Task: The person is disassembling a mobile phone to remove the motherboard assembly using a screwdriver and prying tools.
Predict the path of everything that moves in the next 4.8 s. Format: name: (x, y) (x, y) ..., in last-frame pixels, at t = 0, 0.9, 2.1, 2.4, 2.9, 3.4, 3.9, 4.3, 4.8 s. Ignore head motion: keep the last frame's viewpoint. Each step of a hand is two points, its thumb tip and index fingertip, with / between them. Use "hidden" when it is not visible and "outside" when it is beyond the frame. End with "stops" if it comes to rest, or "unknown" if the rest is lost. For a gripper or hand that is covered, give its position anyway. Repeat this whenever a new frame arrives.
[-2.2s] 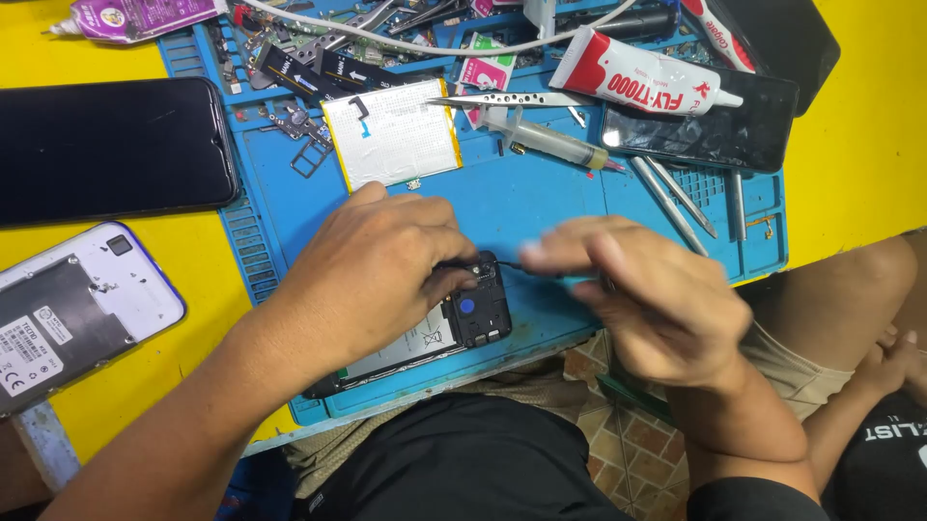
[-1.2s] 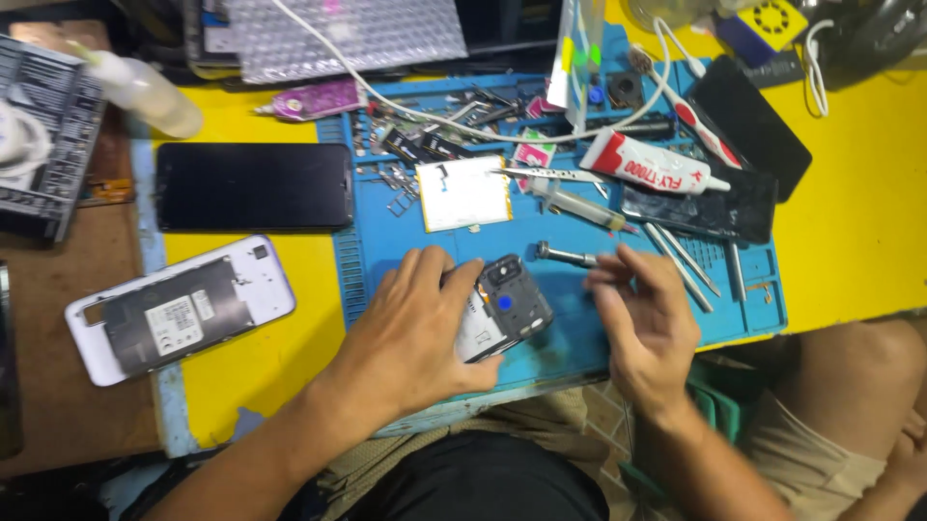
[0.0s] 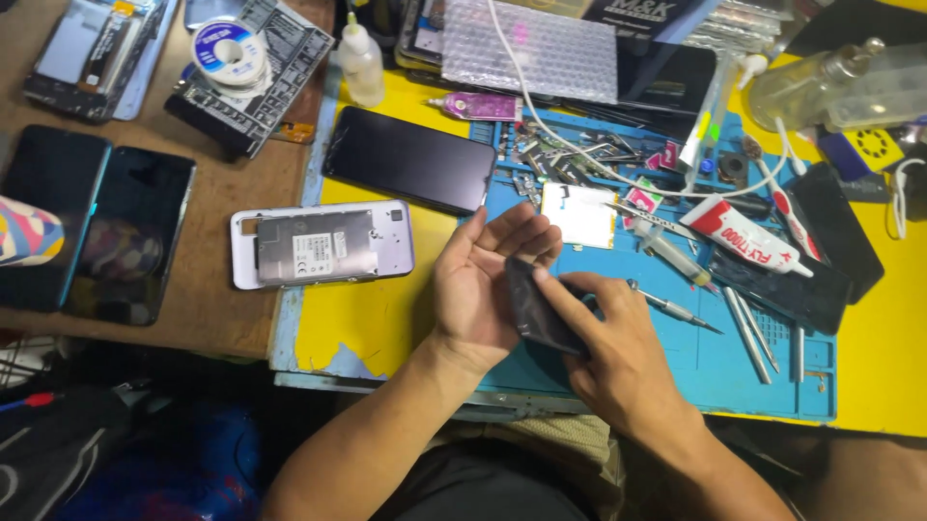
black phone with exposed battery: (550, 310) (619, 303) (600, 338) (600, 337) (607, 338) (601, 336) (584, 325) (655, 306) (596, 311)
left hand: (483, 211)/(531, 212) (350, 177)/(421, 175) (579, 288)/(567, 281) (574, 282)/(573, 289) (560, 291)/(562, 290) (552, 300)/(558, 292) (534, 282)/(541, 285) (376, 252)/(383, 240) (566, 360)/(579, 347)
right hand: (576, 336)/(542, 277) (581, 339)/(567, 304) (599, 363)/(582, 304) (606, 356)/(604, 298) (598, 334)/(606, 295) (592, 335)/(596, 296) (603, 325)/(580, 287) (619, 326)/(615, 284) (625, 289)/(580, 292)

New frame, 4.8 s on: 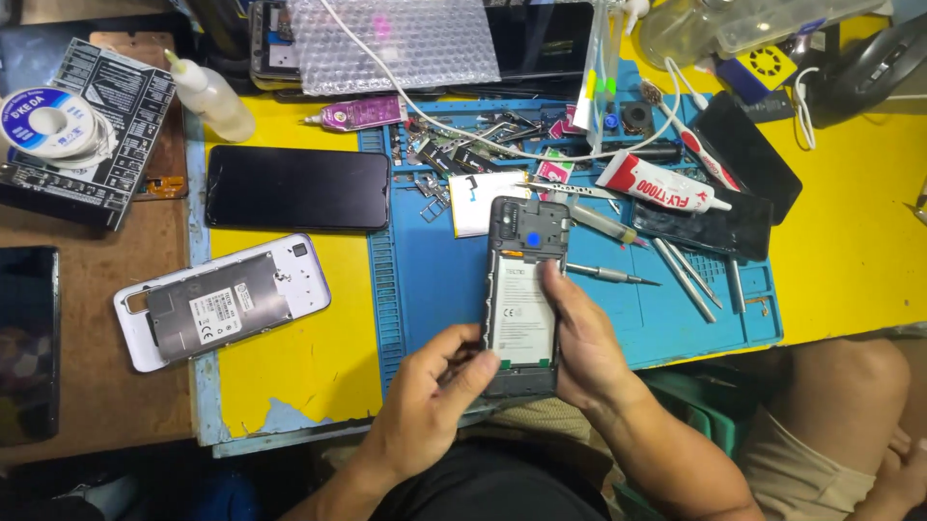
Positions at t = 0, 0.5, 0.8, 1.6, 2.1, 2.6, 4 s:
black phone with exposed battery: (523, 297) (492, 319) (465, 297) (419, 307) (419, 309) (420, 314) (402, 289)
black loudspeaker module: (519, 384) (487, 407) (488, 390) (488, 365) hidden hidden (479, 342)
left hand: (495, 359)/(511, 339) (465, 331)/(499, 311) (453, 330)/(469, 276) (480, 340)/(394, 252) (500, 349)/(401, 260) (508, 351)/(410, 269) (461, 333)/(378, 240)
right hand: (549, 267)/(509, 278) (514, 315)/(506, 281) (500, 349)/(473, 299) (509, 380)/(496, 352) (510, 368)/(505, 355) (515, 370)/(497, 346) (629, 291)/(631, 278)

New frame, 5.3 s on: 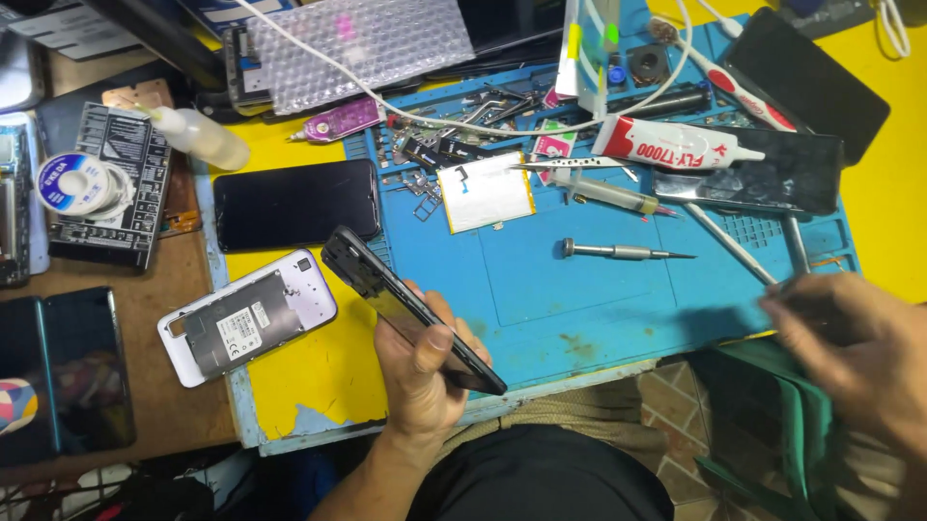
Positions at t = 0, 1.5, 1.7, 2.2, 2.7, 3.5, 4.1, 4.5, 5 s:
black phone with exposed battery: (413, 310) (385, 355) (387, 351) (395, 338) (416, 302) (416, 279) (384, 312) (333, 337) (195, 396)
flat metal pry tool: hidden (614, 373) (613, 370) (587, 332) (564, 309) (610, 271) (476, 447) (440, 446) (358, 244)
black loudspeaker module: (481, 379) hidden hidden hidden (472, 371) (454, 354) (412, 389) (369, 411) (287, 275)
left hand: (447, 325)/(423, 295) (460, 369)/(402, 351) (460, 365)/(407, 347) (460, 355)/(417, 334) (460, 320)/(434, 294) (406, 289)/(438, 239) (359, 310)/(421, 279) (304, 342)/(373, 303) (123, 429)/(200, 340)
right hand: (767, 314)/(774, 302) (533, 395)/(556, 381) (531, 389)/(549, 376) (527, 372)/(542, 353) (524, 344)/(535, 332) (588, 275)/(552, 302) (460, 381)/(434, 360) (420, 401)/(400, 381) (325, 266)/(333, 260)

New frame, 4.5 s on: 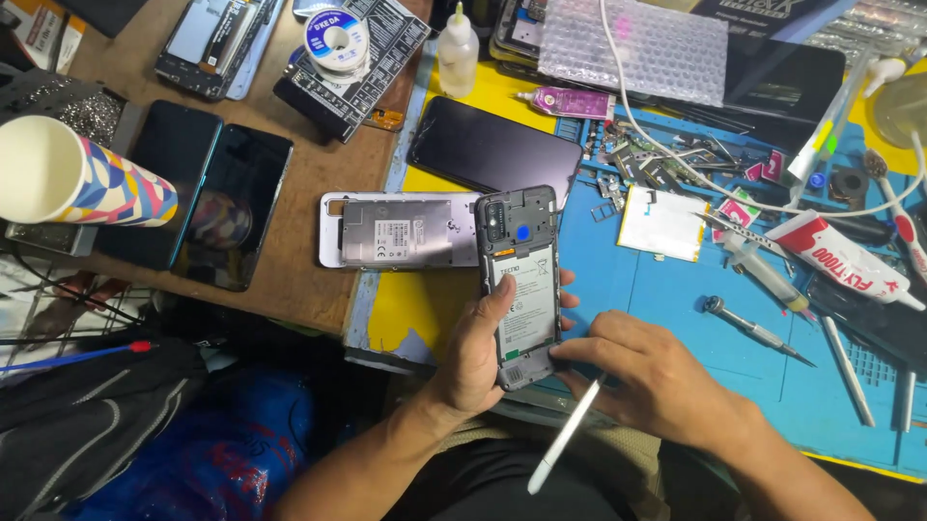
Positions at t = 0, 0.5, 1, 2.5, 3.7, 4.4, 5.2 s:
black phone with exposed battery: (521, 287) (383, 281) (359, 335) (610, 368) (635, 367) (629, 361) (672, 346)
flat metal pry tool: (569, 428) (562, 217) (427, 216) (836, 393) (870, 418) (815, 333) (902, 369)
black loudspeaker module: (530, 368) (496, 212) (416, 235) (425, 236) stops
left hand: (505, 279)/(562, 274) (314, 279)/(407, 233) (280, 345)/(395, 295) (592, 371)/(622, 353) (669, 369)/(653, 366) (660, 365)/(648, 364) (669, 334)/(650, 322)
right hand: (559, 380)/(556, 354) (526, 221)/(528, 219) (424, 226)/(421, 211) (763, 388)/(781, 380) (760, 403)/(776, 394) (745, 367)/(752, 365) (837, 362)/(846, 361)

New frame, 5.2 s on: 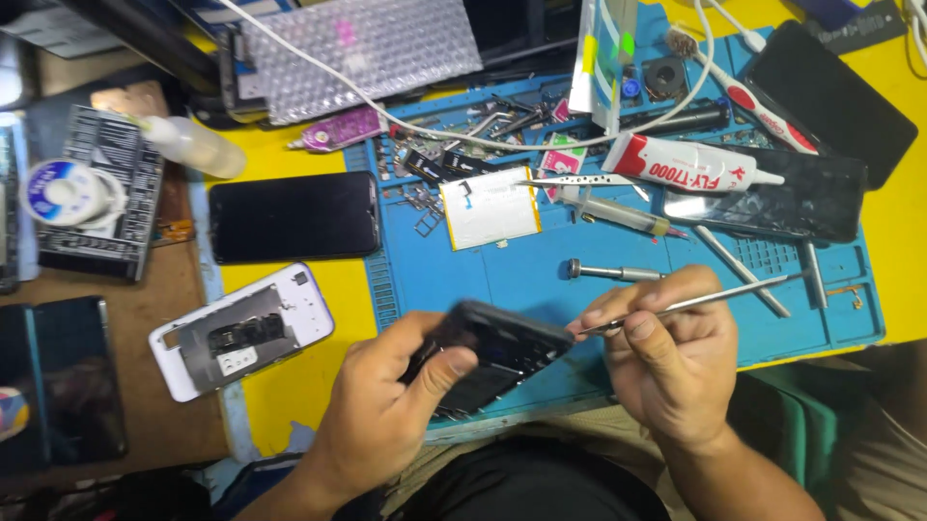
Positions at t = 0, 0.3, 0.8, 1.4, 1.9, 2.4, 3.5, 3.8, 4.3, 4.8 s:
black phone with exposed battery: (485, 359) (481, 332) (463, 352) (450, 354) (451, 374) (451, 374) (444, 371) (454, 357) (424, 358) (420, 361)
silver precision screwdriver: (626, 274) (626, 274) (626, 274) (626, 274) (626, 274) (626, 274) (626, 274) (626, 274) (622, 258) (587, 357)
flat metal pry tool: (695, 301) (646, 321) (638, 346) (548, 367) (551, 393) (541, 376) (552, 395) (644, 269) (587, 294) (587, 294)
left hand: (466, 356)/(468, 337) (447, 326)/(456, 282) (446, 345)/(426, 314) (474, 311)/(464, 246) (488, 312)/(490, 251) (486, 310)/(484, 250) (490, 315)/(485, 249) (499, 346)/(505, 272) (495, 369)/(479, 298) (488, 380)/(470, 316)
right hand: (636, 317)/(647, 310) (573, 344)/(587, 334) (549, 365)/(563, 353) (548, 331)/(523, 299) (532, 319)/(519, 336) (525, 319)/(516, 323) (528, 344)/(529, 339) (626, 302)/(609, 296) (631, 273)/(632, 244) (569, 369)/(579, 345)

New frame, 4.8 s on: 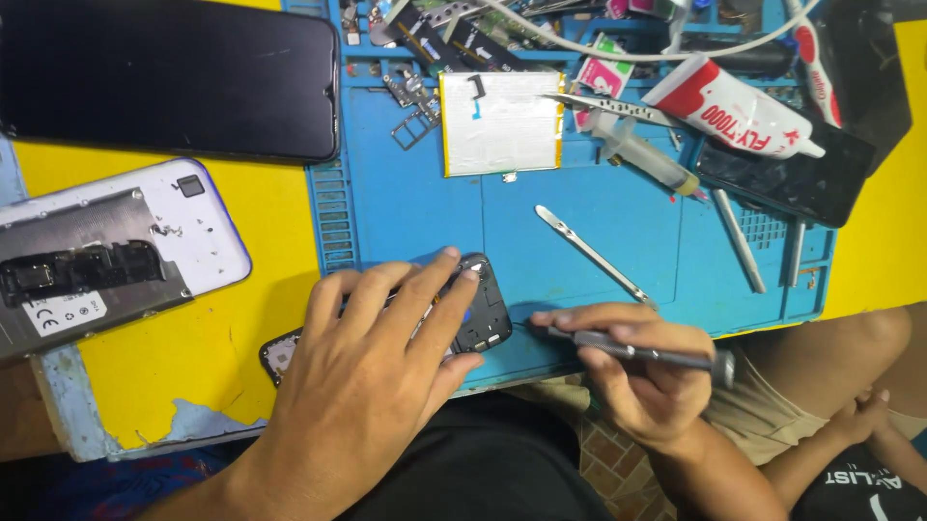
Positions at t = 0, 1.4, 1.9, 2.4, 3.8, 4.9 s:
silver precision screwdriver: (637, 352) (625, 377) (611, 233) stops
perforated metal tweezers: (611, 106) (611, 106) (611, 106) (574, 119) (640, 363) (594, 398)
right hand: (592, 355)/(621, 332) (574, 369)/(590, 343) (634, 152)/(640, 119) (566, 127)/(572, 104) (548, 352)/(554, 339) (505, 360)/(506, 343)

